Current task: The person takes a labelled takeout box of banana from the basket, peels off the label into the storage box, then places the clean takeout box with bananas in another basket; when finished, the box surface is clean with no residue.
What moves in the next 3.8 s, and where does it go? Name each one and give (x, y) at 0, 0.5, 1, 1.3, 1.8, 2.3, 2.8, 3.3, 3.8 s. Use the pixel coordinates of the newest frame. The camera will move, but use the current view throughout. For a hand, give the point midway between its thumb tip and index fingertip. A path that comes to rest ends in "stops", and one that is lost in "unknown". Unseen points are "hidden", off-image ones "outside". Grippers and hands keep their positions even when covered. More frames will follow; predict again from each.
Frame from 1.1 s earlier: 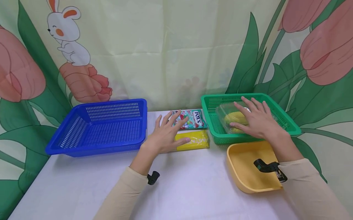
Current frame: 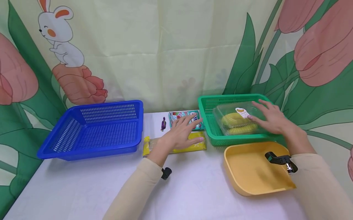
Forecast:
clear plastic takeout box of bananas: (238, 119) (238, 119) (238, 119) (238, 119) (237, 117) (236, 117) (242, 118) (246, 114) (247, 108)
white banana label sticker: (243, 113) (243, 113) (243, 113) (243, 113) (239, 112) (237, 111) (240, 113) (243, 108) (246, 101)
left hand: (205, 129) (213, 127) (216, 125) (215, 126) (213, 128) (213, 127) (213, 127) (213, 127) (210, 126)
right hand: (254, 109) (259, 108) (262, 109) (262, 110) (261, 110) (263, 110) (269, 108) (275, 104) (281, 100)

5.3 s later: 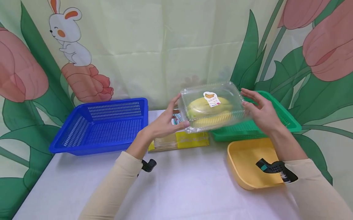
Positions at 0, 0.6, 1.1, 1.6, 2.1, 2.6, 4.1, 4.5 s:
clear plastic takeout box of bananas: (212, 107) (199, 113) (192, 116) (186, 124) (182, 132) (183, 144) (180, 162) (179, 163)
white banana label sticker: (212, 99) (199, 104) (192, 107) (186, 115) (182, 124) (183, 135) (179, 154) (179, 155)
left hand: (187, 107) (175, 114) (169, 116) (162, 123) (158, 135) (160, 150) (158, 166) (160, 165)
right hand: (244, 95) (229, 104) (220, 110) (216, 121) (212, 129) (214, 140) (207, 157) (204, 159)

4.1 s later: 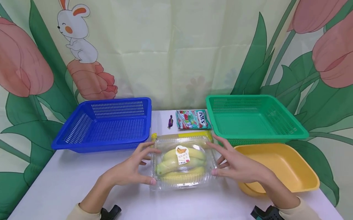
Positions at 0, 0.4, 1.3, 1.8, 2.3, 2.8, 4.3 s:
left hand: (160, 166) (163, 164) (167, 168) stops
right hand: (211, 158) (208, 160) (207, 160) (205, 160) (205, 161) (198, 161) (187, 164)

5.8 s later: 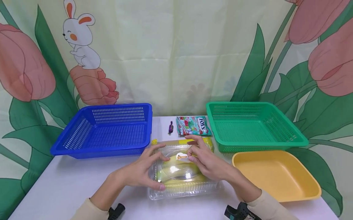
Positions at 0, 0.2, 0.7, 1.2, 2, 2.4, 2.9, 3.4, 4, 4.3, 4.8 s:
white banana label sticker: (183, 157) (183, 157) (190, 149) (191, 149) (211, 146) (228, 146) (244, 149) (254, 154) (266, 159) (271, 160) (269, 166)
right hand: (191, 160) (191, 159) (194, 155) (198, 148) (217, 148) (236, 149) (252, 152) (262, 157) (275, 162) (277, 162) (273, 169)

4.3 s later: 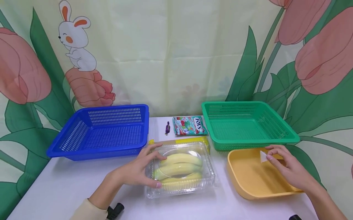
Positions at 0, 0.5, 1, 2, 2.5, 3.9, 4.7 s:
white banana label sticker: (264, 157) (263, 163) (258, 166) stops
right hand: (270, 159) (266, 166) (264, 171) (257, 170) stops

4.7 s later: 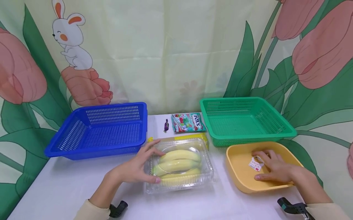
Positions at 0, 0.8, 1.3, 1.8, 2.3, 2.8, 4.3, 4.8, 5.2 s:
left hand: (164, 168) (163, 168) (160, 166) (161, 166) (162, 166) (161, 166) (155, 167) stops
right hand: (256, 167) (252, 160) (243, 154) (231, 151) (218, 150) (208, 150) (205, 158) (204, 159) (207, 159)

